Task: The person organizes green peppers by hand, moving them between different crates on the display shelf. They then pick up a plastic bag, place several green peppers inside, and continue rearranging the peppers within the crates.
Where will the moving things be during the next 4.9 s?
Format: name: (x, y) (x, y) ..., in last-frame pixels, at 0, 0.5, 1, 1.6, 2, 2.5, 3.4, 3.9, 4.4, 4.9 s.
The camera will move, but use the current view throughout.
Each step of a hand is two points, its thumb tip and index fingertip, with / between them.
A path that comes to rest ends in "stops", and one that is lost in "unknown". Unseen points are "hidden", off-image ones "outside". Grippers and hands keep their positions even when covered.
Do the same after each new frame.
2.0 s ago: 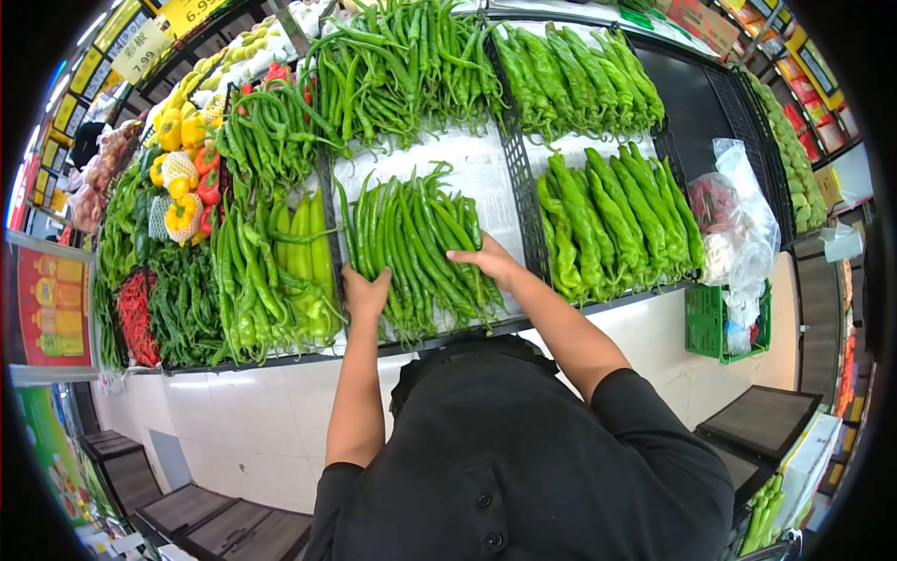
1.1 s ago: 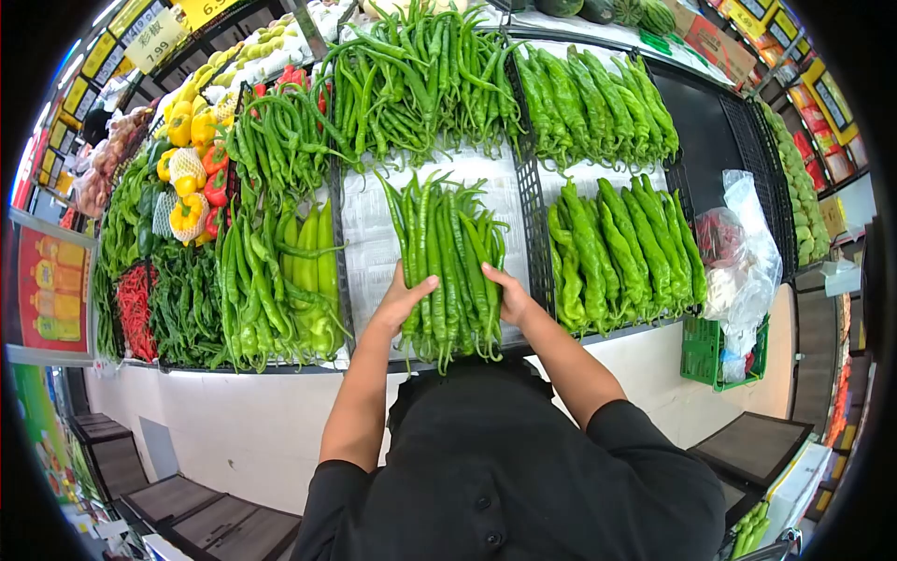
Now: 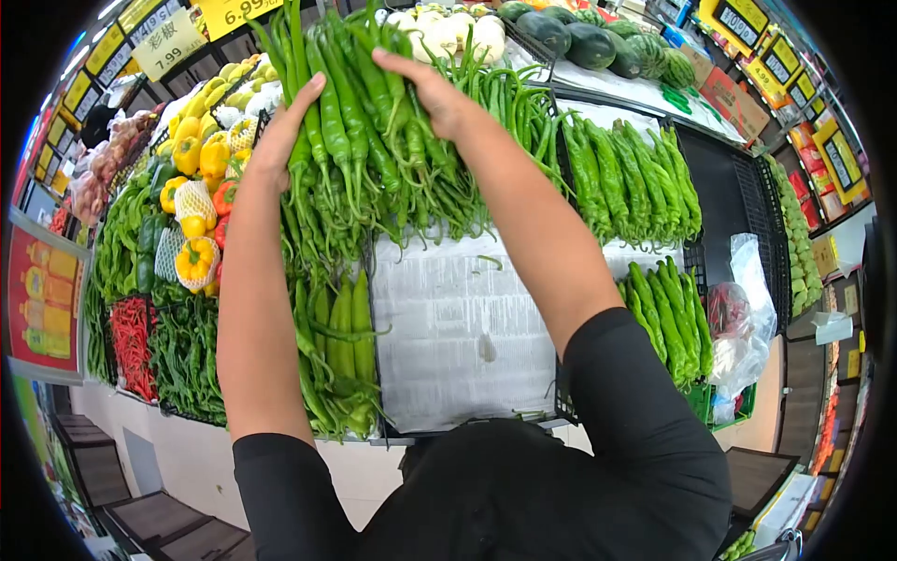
bunch of long green peppers: (357, 119) (370, 155) (376, 163) stops
clear plastic bag: (751, 278) (751, 278) (751, 278) (751, 278) (751, 278) (751, 278) (744, 296) (756, 297) (811, 242) (609, 414)
left hand: (324, 78)/(315, 93) (353, 149)/(309, 142) (353, 190)/(314, 157) (530, 404)/(529, 372) (540, 418)/(539, 386) (509, 443)/(510, 419) (671, 408)/(658, 395) (680, 406)/(668, 397) (671, 422)/(663, 409) (598, 510)/(603, 489)
right hand: (374, 54)/(360, 73) (378, 130)/(415, 97) (577, 235)/(558, 178) (762, 392)/(769, 383) (739, 369)/(744, 362) (763, 398)/(766, 388) (752, 353)/(764, 354) (804, 307)/(801, 304) (823, 289)/(822, 280) (642, 522)/(634, 523)

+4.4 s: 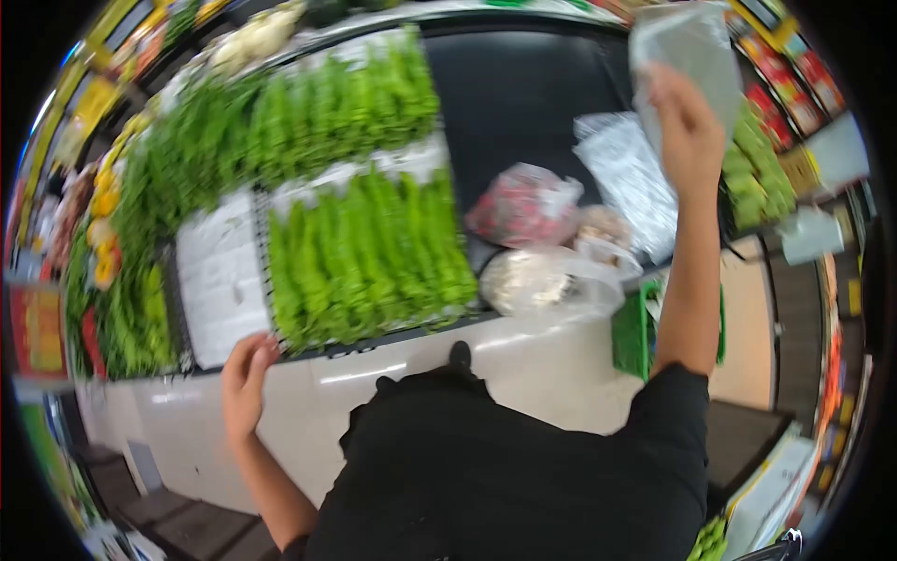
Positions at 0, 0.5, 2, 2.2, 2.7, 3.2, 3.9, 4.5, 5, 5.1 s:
clear plastic bag: (687, 70) (257, 353) (147, 397) (150, 382) (164, 330) (184, 337) (103, 313) stops
left hand: (262, 351)/(266, 336) (195, 418)/(208, 403) (110, 406)/(111, 403) (113, 400)/(105, 387) (137, 349)/(136, 345) (136, 351)/(143, 346) (102, 317)/(103, 315) (92, 331)/(87, 320) (89, 277)/(96, 265) (93, 238)/(107, 229)
right hand: (654, 87)/(645, 73) (203, 443)/(191, 436) (121, 372)/(116, 375) (126, 357)/(119, 330) (122, 336)/(120, 328) (146, 260)/(151, 250) (125, 202)/(128, 162) (125, 193)/(133, 153) (101, 208)/(108, 168) (102, 222)/(107, 181)

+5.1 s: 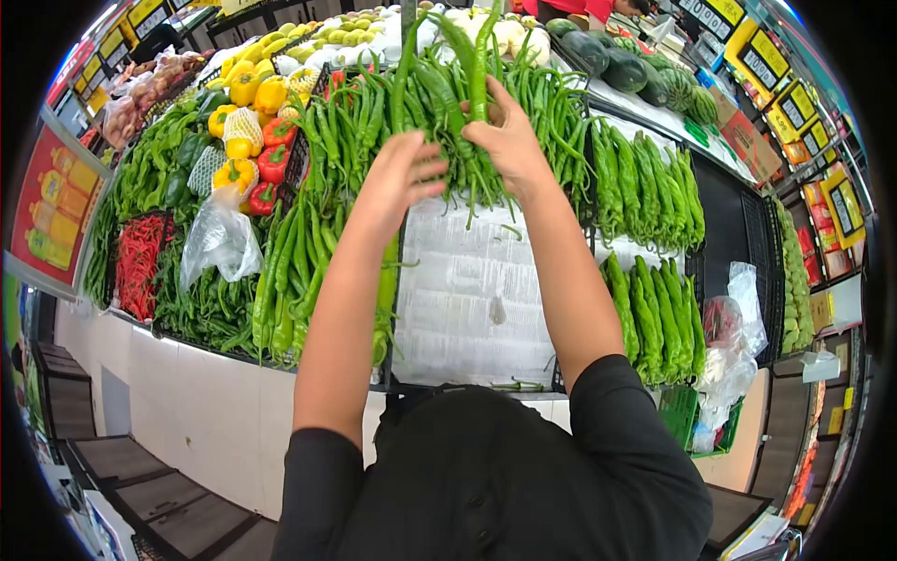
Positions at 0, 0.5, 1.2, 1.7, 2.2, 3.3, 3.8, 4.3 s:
long green pepper: (401, 87) (437, 175) (426, 185) (392, 175) (385, 259) (264, 460) (263, 461) (276, 455)
slender curved green pepper: (479, 77) (524, 146) (492, 141) (529, 115) (493, 278) (474, 276) (475, 288) (475, 288)
slender dark green pepper: (462, 56) (505, 152) (480, 147) (521, 117) (481, 267) (414, 308) (416, 290) (414, 290)
thin dark green pepper: hidden hidden hidden hidden (473, 300) (401, 312) stops
left hand: (415, 132)/(429, 139) (434, 123)/(453, 128) (429, 108)/(424, 110) (377, 106)/(379, 104) (335, 112)/(364, 71) (214, 410)/(217, 381) (212, 415)/(213, 385) (224, 406)/(229, 378)
right hand: (463, 127)/(481, 79) (510, 183)/(506, 132) (492, 223)/(491, 161) (527, 174)/(550, 122) (463, 312)/(473, 281) (469, 293)/(478, 268) (416, 338)/(428, 333) (411, 343)/(424, 337)

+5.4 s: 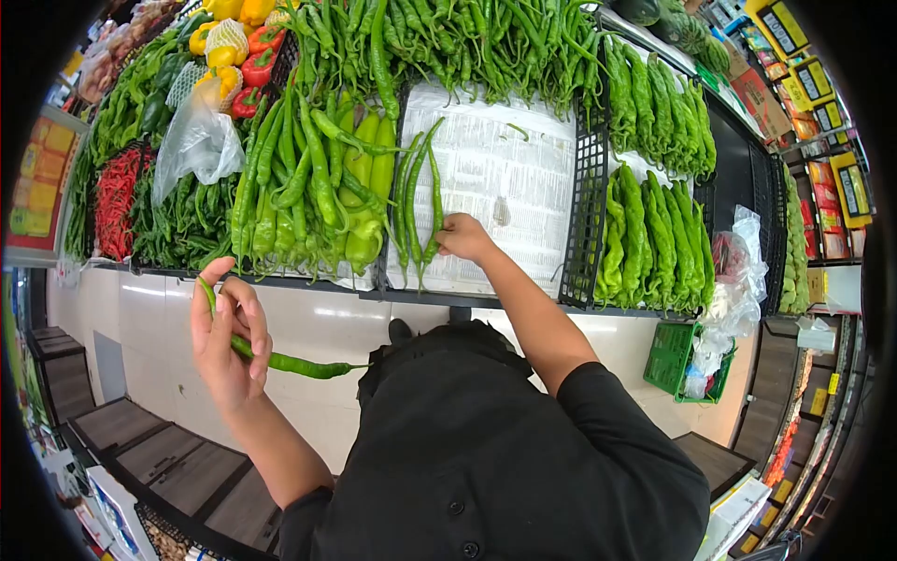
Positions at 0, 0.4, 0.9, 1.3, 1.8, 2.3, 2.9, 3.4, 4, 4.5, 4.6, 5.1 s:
long green pepper: (273, 359) (311, 336) (550, 180) (476, 184) (482, 191) (467, 195) (448, 189) (459, 186) (445, 194) (441, 194) stops
slender curved green pepper: (436, 199) (432, 183) (432, 183) (432, 179) (432, 180) (432, 194) (436, 191) (450, 183) (435, 180) stops
left hand: (219, 293)/(227, 257) (267, 251)/(281, 211) (463, 213)/(450, 186) (439, 234)/(444, 213) (440, 228)/(440, 214) (438, 231)/(436, 209) (449, 231)/(447, 210) (446, 225)/(449, 205) (424, 227)/(434, 205) (424, 230)/(433, 204) (424, 231)/(433, 204) (420, 234)/(437, 198)
right hand: (435, 236)/(440, 241) (422, 265)/(424, 248) (504, 206)/(504, 192) (484, 187)/(482, 177) (480, 218)/(478, 220) (464, 218)/(462, 226) (456, 226)/(470, 218) (461, 226)/(469, 224) (441, 237)/(450, 230) (435, 241)/(441, 230) (437, 241)/(442, 231) (449, 229)/(442, 214)

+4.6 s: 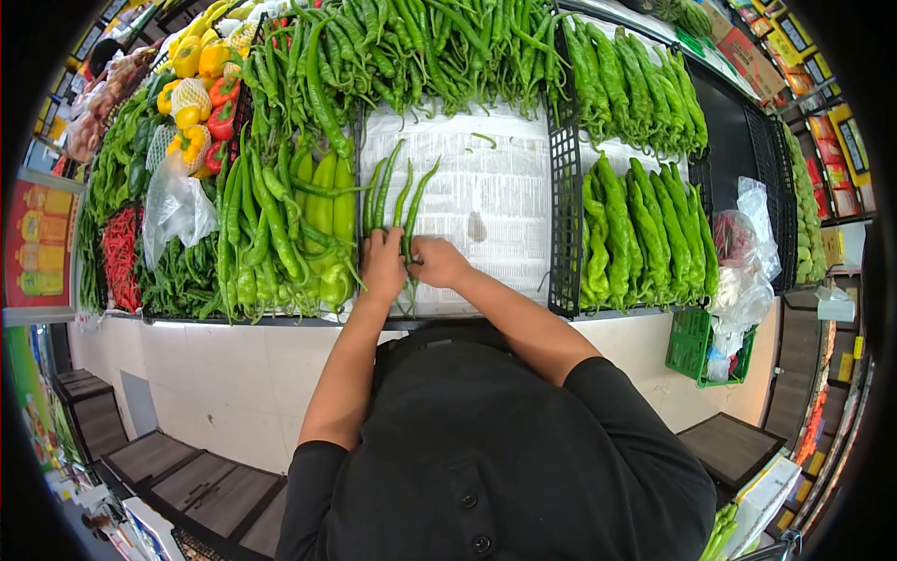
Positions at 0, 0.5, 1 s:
right hand: (412, 268)/(417, 256) (423, 254)/(415, 240) (426, 238)/(411, 219)

